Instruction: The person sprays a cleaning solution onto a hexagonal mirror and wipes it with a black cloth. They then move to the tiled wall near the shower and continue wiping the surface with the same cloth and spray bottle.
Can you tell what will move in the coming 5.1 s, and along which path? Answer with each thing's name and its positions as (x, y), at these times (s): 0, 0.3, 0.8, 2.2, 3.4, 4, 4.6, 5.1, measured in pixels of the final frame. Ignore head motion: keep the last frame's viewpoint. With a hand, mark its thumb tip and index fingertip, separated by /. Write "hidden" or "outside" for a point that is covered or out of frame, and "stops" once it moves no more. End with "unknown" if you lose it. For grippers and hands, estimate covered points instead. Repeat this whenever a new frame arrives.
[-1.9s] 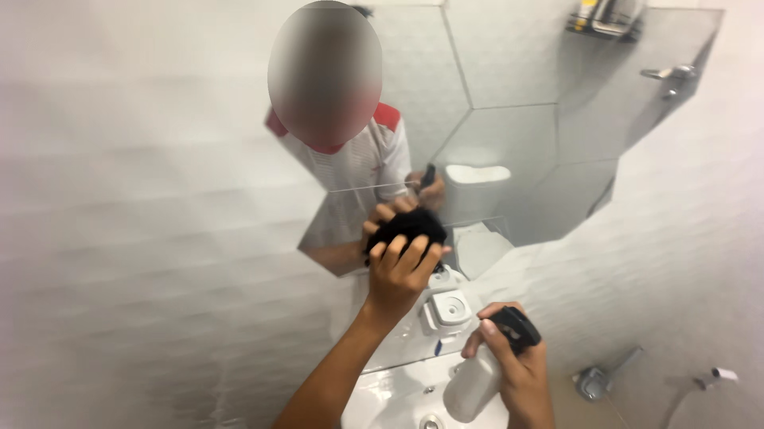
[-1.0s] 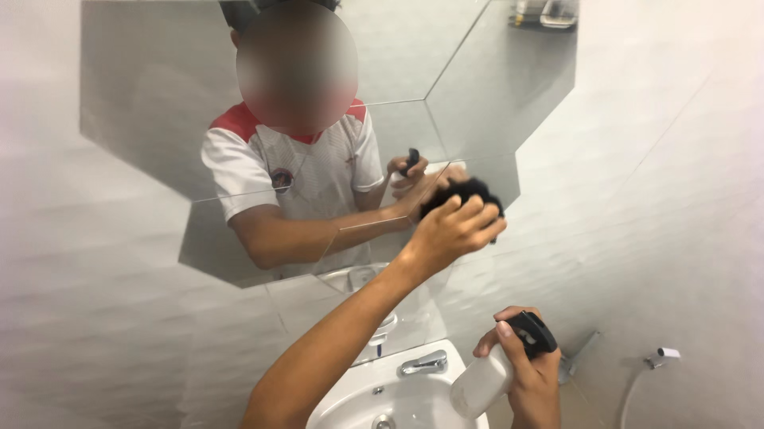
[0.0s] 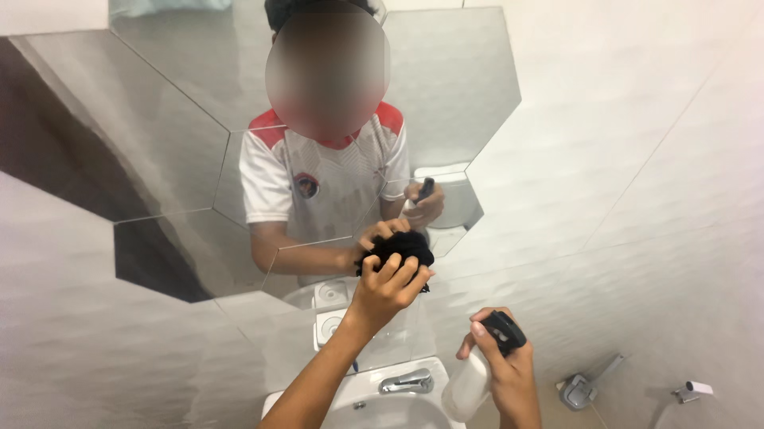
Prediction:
black cloth: (400, 259) (412, 271) (469, 423) outside outside outside outside outside
white spray bottle with black trigger: (475, 372) (477, 386) outside outside outside outside outside outside
left hand: (430, 272)/(420, 270) (446, 291)/(430, 280) outside/(470, 415) outside outside outside outside outside
right hand: (475, 324)/(472, 320) (475, 339)/(471, 337) outside outside outside outside outside outside

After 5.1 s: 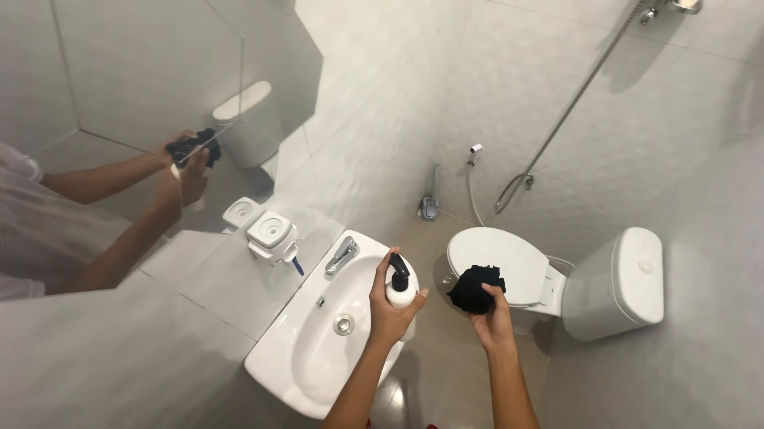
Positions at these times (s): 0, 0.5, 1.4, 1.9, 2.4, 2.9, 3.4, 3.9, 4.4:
black cloth: (475, 288) (453, 279) (522, 268) (561, 262) (558, 176) (573, 107) (561, 77) (547, 53) (553, 49)
white spray bottle with black trigger: (401, 290) (384, 294) (461, 264) (515, 233) (508, 161) (523, 102) (529, 64) (514, 34) (526, 30)
left hand: (423, 293)/(394, 250) (406, 301)/(379, 260) (473, 269)/(456, 234) (526, 239)/(517, 204) (520, 165)/(509, 140) (532, 106)/(523, 83) (540, 67)/(532, 48) (522, 35)/(513, 19) (533, 33)/(531, 16)
right hand: (486, 285)/(479, 275) (468, 274)/(456, 265) (542, 268)/(526, 257) (582, 261)/(569, 253) (569, 169)/(567, 168) (579, 103)/(585, 99) (571, 70)/(569, 70) (557, 44)/(556, 45) (562, 40)/(559, 41)

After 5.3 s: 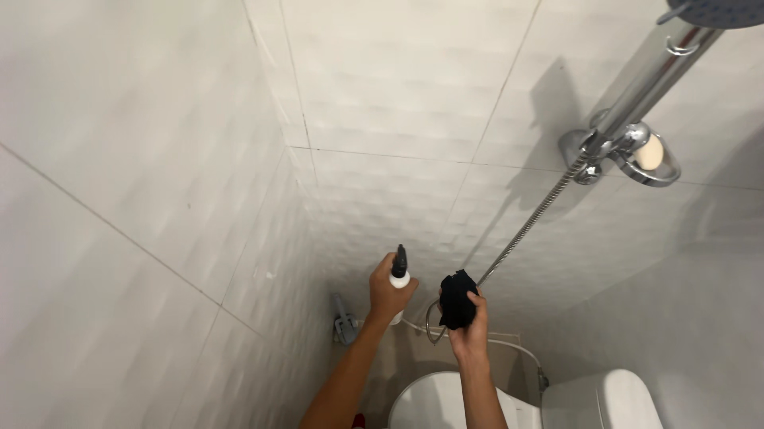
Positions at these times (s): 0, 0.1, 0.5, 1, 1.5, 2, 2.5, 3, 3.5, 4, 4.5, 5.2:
black cloth: (457, 299) (459, 299) (462, 301) (462, 315) (453, 317) (444, 320) (441, 302) (446, 275) (514, 223) (482, 258) (461, 275) (459, 274)
white spray bottle with black trigger: (399, 278) (390, 277) (399, 275) (407, 263) (415, 253) (371, 240) (370, 266) (380, 266) (446, 190) (371, 197) (363, 288) (368, 312)
left hand: (415, 278)/(405, 262) (403, 270)/(390, 253) (412, 270)/(398, 239) (421, 261)/(409, 230) (430, 256)/(419, 219) (388, 235)/(364, 208) (385, 266)/(365, 224) (395, 268)/(381, 225) (469, 194)/(469, 133) (404, 185)/(378, 161) (380, 294)/(364, 240) (383, 316)/(377, 281)
right hand: (470, 293)/(462, 276) (472, 293)/(464, 276) (476, 295)/(468, 277) (476, 309)/(466, 291) (467, 309)/(456, 291) (457, 312)/(446, 292) (455, 296)/(452, 277) (453, 273)/(456, 252) (502, 230)/(552, 189) (473, 257)/(504, 223) (452, 276)/(499, 253) (453, 268)/(469, 264)

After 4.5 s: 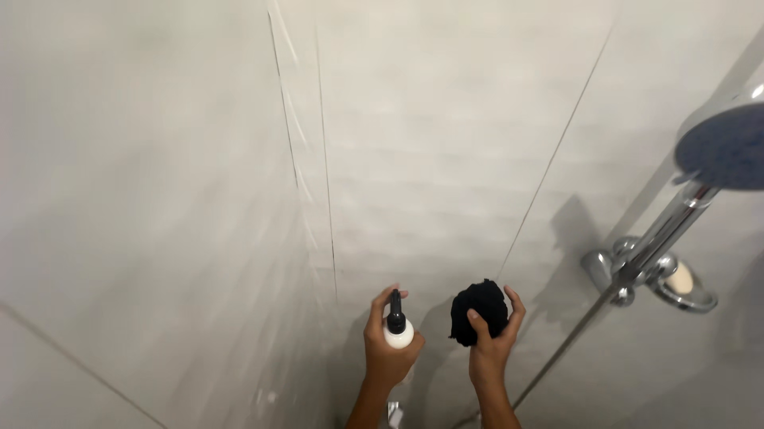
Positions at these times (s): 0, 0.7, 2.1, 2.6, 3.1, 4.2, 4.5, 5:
black cloth: (477, 312) (469, 319) (438, 319) (427, 333) (411, 343) (388, 330) (396, 342) (395, 339)
white spray bottle with black trigger: (398, 330) (397, 360) (388, 360) (386, 365) (379, 376) (365, 375) (370, 373) (372, 373)
left hand: (413, 334)/(395, 286) (410, 364)/(403, 329) (400, 359)/(389, 327) (399, 365)/(384, 334) (392, 375)/(377, 343) (380, 373)/(363, 341) (383, 372)/(368, 340) (384, 372)/(371, 341)
right hand: (472, 312)/(505, 290) (464, 314)/(476, 310) (430, 316)/(446, 308) (407, 336)/(429, 321) (398, 347)/(412, 328) (381, 332)/(391, 315) (389, 347)/(396, 326) (395, 354)/(396, 327)

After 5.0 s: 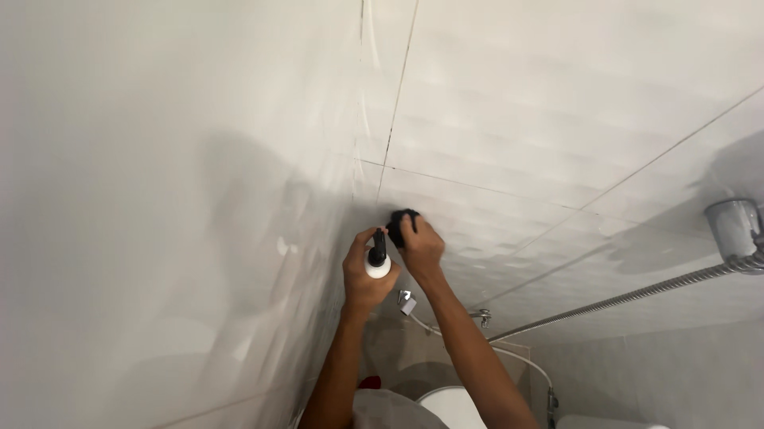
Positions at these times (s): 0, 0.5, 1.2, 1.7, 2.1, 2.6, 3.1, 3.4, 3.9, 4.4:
black cloth: (402, 226) (405, 231) (433, 236) (420, 213) (472, 218) (473, 228) (467, 222) (470, 217) (457, 217) (463, 214)
white spray bottle with black trigger: (377, 261) (387, 264) (395, 258) (402, 251) (425, 247) (430, 249) (431, 254) (432, 252) (441, 259) (456, 253)
left hand: (390, 260)/(380, 230) (402, 264)/(391, 232) (408, 257)/(398, 227) (416, 253)/(406, 221) (436, 250)/(436, 216) (441, 251)/(439, 221) (442, 254)/(442, 225) (443, 255)/(443, 222) (452, 262)/(453, 232) (470, 255)/(471, 225)
right hand: (401, 240)/(405, 215) (395, 235)/(404, 221) (428, 246)/(444, 224) (414, 220)/(429, 203) (475, 208)/(488, 210) (473, 218)/(487, 219) (466, 214)/(484, 212) (470, 207)/(487, 208) (454, 211)/(470, 208) (453, 223)/(477, 207)

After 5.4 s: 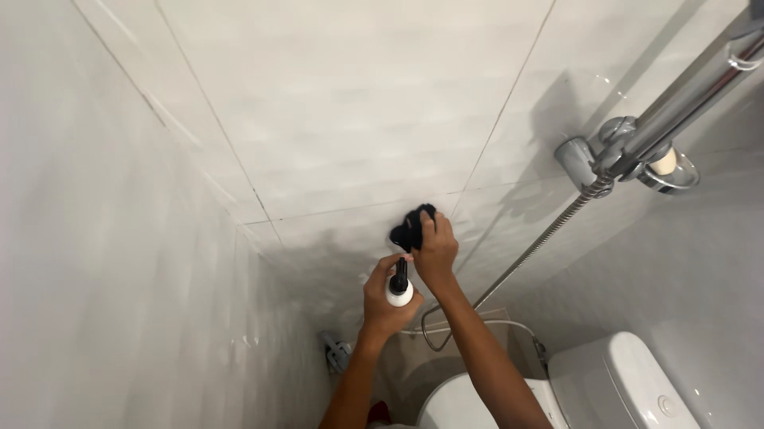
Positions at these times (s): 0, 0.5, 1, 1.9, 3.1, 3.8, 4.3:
black cloth: (412, 228) (423, 212) (406, 217) (418, 253) (378, 251) (368, 283) (336, 285)
white spray bottle with black trigger: (399, 288) (390, 284) (380, 288) (371, 300) (337, 316) (332, 340) (311, 369)
left hand: (411, 287)/(405, 256) (404, 284)/(392, 252) (397, 289)/(381, 258) (388, 299)/(372, 267) (358, 312)/(335, 280) (349, 338)/(330, 305) (332, 362)/(309, 330)
right hand: (415, 241)/(423, 213) (424, 210)/(437, 194) (407, 212)/(420, 204) (421, 241)/(434, 240) (380, 240)/(390, 236) (367, 278)/(376, 265) (338, 286)/(340, 270)

